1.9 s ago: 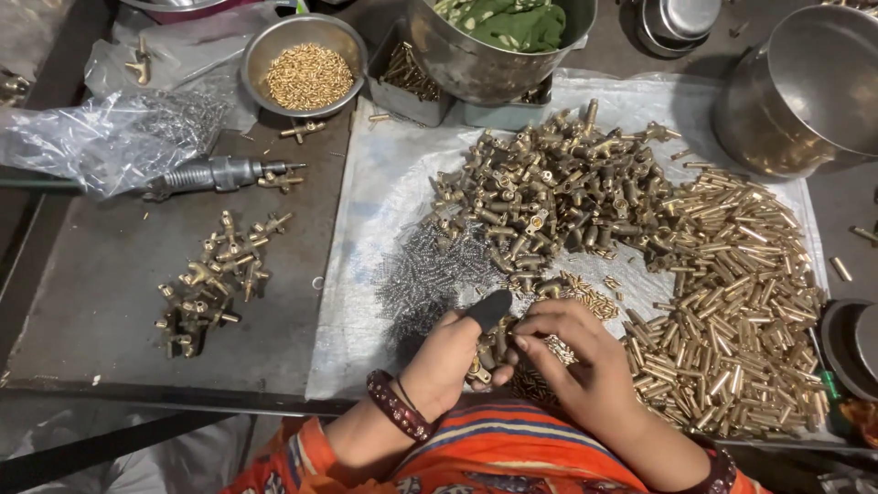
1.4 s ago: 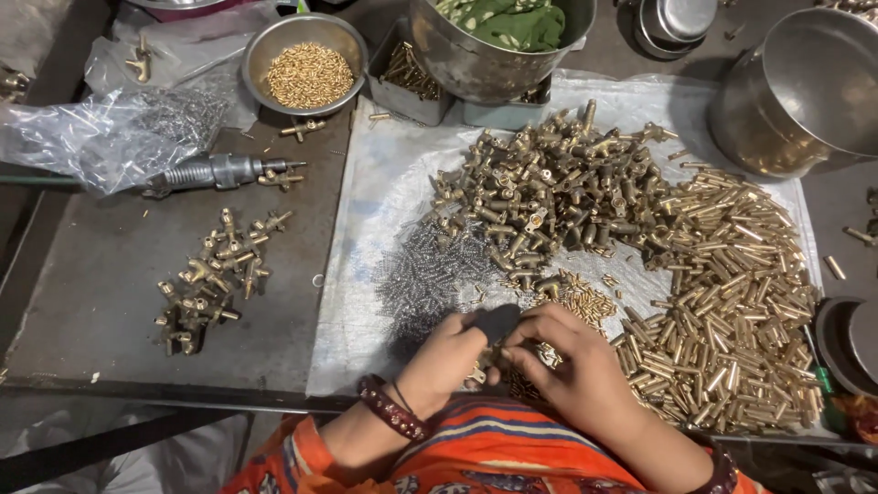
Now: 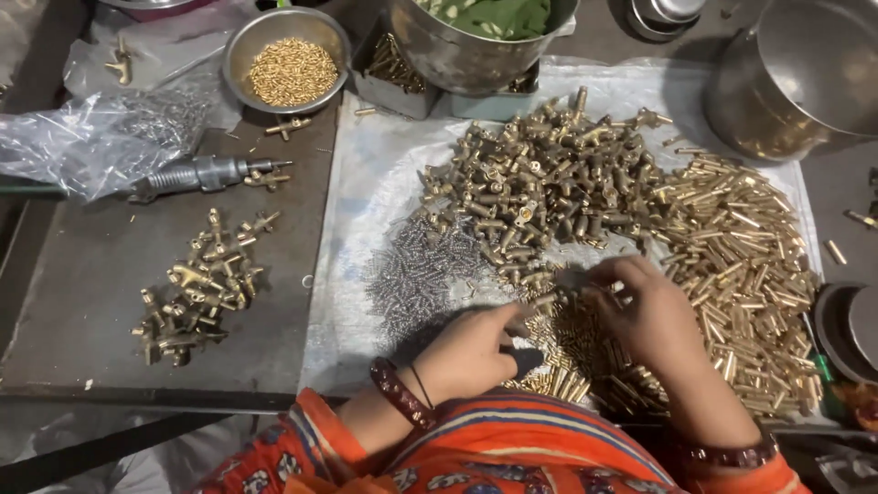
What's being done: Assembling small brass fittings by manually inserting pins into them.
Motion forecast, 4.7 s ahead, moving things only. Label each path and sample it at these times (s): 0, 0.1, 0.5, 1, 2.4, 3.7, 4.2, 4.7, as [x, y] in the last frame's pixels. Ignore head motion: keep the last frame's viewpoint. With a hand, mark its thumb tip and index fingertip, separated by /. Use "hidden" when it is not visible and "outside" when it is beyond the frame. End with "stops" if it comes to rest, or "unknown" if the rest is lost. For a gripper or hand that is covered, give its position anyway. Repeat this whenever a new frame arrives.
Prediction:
brass valve fitting: [538, 301] [528, 324] [549, 296] [533, 293] [519, 315] [523, 317] [531, 323] [521, 350]
cylindrical brass pin: hidden hidden hidden hidden hidden [650, 241] [549, 312] hidden
left hand: [515, 361]/[528, 313] [517, 358]/[528, 321] [536, 327]/[542, 301] [525, 321]/[526, 300] [515, 337]/[523, 297] [524, 340]/[549, 322] [544, 342]/[543, 331] [541, 323]/[547, 347]
right hand: [596, 297]/[597, 276] [582, 322]/[586, 299] [571, 332]/[574, 305] [574, 308]/[570, 284] [542, 331]/[543, 315] [654, 252]/[663, 230] [568, 313]/[561, 301] [552, 337]/[547, 316]

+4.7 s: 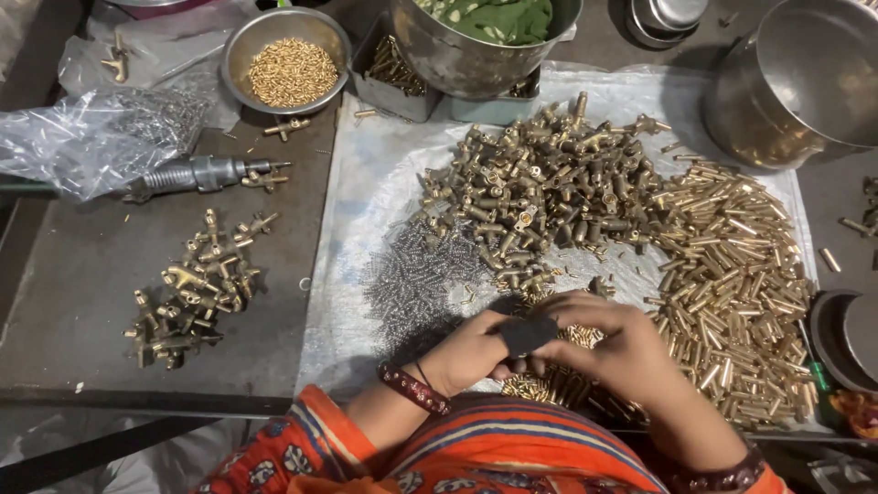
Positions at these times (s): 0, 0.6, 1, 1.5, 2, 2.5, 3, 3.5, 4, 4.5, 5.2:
brass valve fitting: [519, 357] [508, 339] [503, 334] [507, 351] hidden hidden hidden hidden hidden hidden hidden
brass valve fitting: hidden hidden hidden hidden [532, 313] [540, 311] [531, 314] [525, 319] [512, 315] [514, 336] [521, 333]
left hand: [539, 329]/[544, 354] [511, 308]/[528, 342] [500, 300]/[515, 327] [520, 312]/[530, 330] [526, 340]/[542, 312] [518, 330]/[538, 307] [521, 324]/[534, 333] [521, 340]/[536, 326] [520, 338]/[530, 324] [522, 351]/[534, 330] [528, 350]/[549, 331]
right hand: [550, 344]/[546, 323] [580, 276]/[576, 265] [532, 338]/[527, 319] [530, 352]/[538, 338] [585, 317]/[589, 295] [553, 301]/[558, 287] [571, 318]/[568, 302] [560, 333]/[551, 320] [555, 327]/[550, 319] [539, 349]/[537, 335] [646, 288]/[650, 273]

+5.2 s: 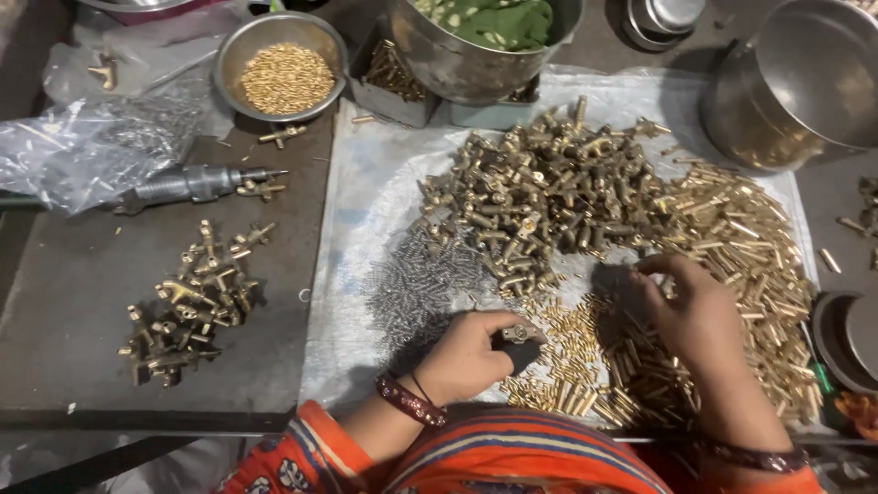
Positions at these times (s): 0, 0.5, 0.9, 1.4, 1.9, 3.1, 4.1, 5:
brass valve fitting: [517, 333] [521, 328] [521, 331] [518, 334] [498, 339] [496, 349] [500, 321] hidden
cylindrical brass pin: [637, 272] [534, 316] [531, 323] [527, 328] hidden hidden hidden hidden
left hand: [525, 351]/[545, 331] [535, 348]/[540, 338] [534, 357]/[544, 346] [537, 353]/[537, 354] [518, 306]/[527, 328] [516, 305]/[525, 331] [524, 324]/[533, 316] [527, 389]/[546, 375]
right hand: [640, 283]/[644, 268] [552, 315]/[540, 303] [546, 328]/[535, 313] [541, 333]/[533, 318] [589, 279]/[588, 264] [542, 319]/[547, 305] [662, 259]/[664, 240] [550, 308]/[532, 285]

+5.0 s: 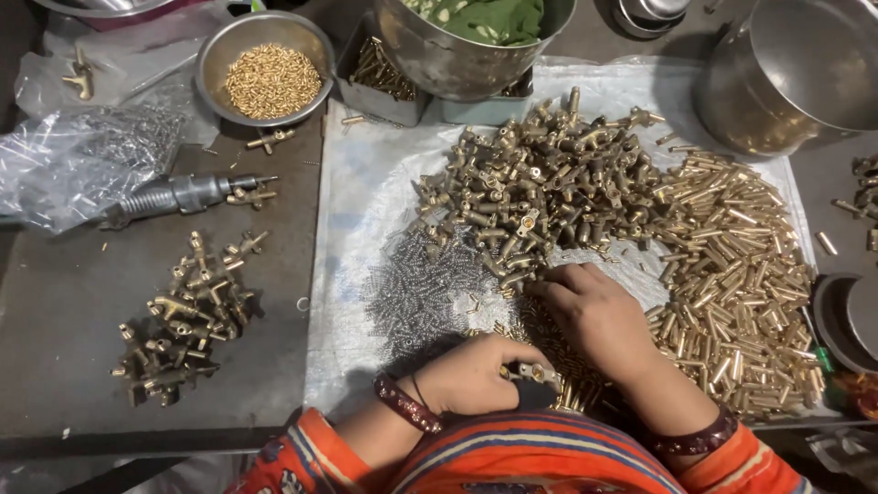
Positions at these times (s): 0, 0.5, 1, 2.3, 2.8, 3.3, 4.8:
brass valve fitting: [535, 372] [517, 339] [511, 322] [514, 324] [515, 332] [517, 336] [483, 346]
cylindrical brass pin: hidden hidden hidden hidden [659, 247] [562, 303] [528, 322]
left hand: [534, 392]/[551, 377] [534, 359]/[535, 354] [522, 345]/[538, 321] [526, 344]/[541, 327] [535, 347]/[547, 330] [535, 354]/[534, 336] [497, 291]/[515, 324]
right hand: [552, 309]/[534, 286] [554, 308]/[556, 291] [552, 312]/[545, 290] [599, 272]/[602, 259] [670, 257]/[673, 249] [566, 324]/[552, 281] [549, 335]/[546, 317]

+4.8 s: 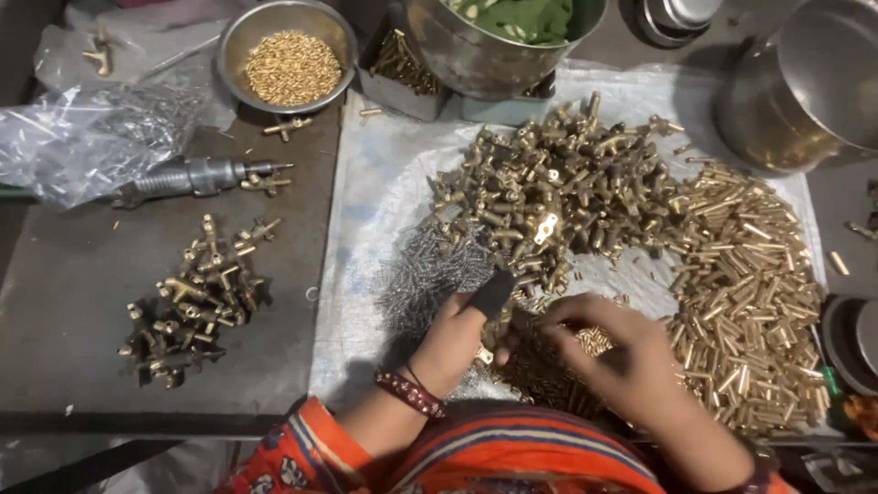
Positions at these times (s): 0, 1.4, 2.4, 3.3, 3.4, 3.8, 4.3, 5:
brass valve fitting: [488, 346] [497, 372] [492, 362] [497, 299] [477, 298] [496, 338] [488, 364] [413, 331]
left hand: [505, 291]/[522, 325] [523, 305]/[556, 309] [513, 302]/[545, 306] [543, 310]/[530, 296] [503, 270]/[512, 282] [513, 303]/[524, 334] [517, 309]/[534, 326] [415, 311]/[442, 299]
right hand: [556, 338]/[554, 320] [538, 326]/[533, 328] [525, 348]/[520, 326] [612, 288]/[610, 275] [596, 289]/[590, 273] [587, 288]/[590, 275] [554, 361]/[562, 341] [531, 391]/[541, 372]

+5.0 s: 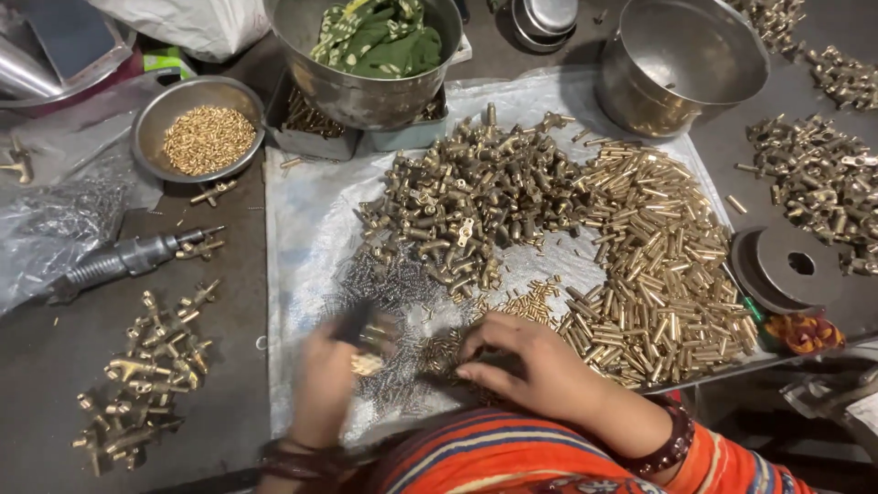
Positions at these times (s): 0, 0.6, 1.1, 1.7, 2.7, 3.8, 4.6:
brass valve fitting: [368, 357] [178, 304] [204, 356] stops
brass valve fitting: hidden hidden hidden [452, 288] [467, 311] [462, 317] [464, 334]
left hand: [356, 334]/[381, 318] [189, 321]/[172, 274] [491, 333]/[498, 325] [450, 315]/[458, 296] [470, 331]/[465, 309] [461, 339]/[478, 318] [461, 313]/[481, 321]
right hand: [465, 379]/[472, 360] [536, 226]/[538, 212] [522, 245]/[525, 218] [496, 342]/[487, 319] [534, 267]/[539, 245] [482, 281]/[472, 273] [469, 313]/[472, 279]

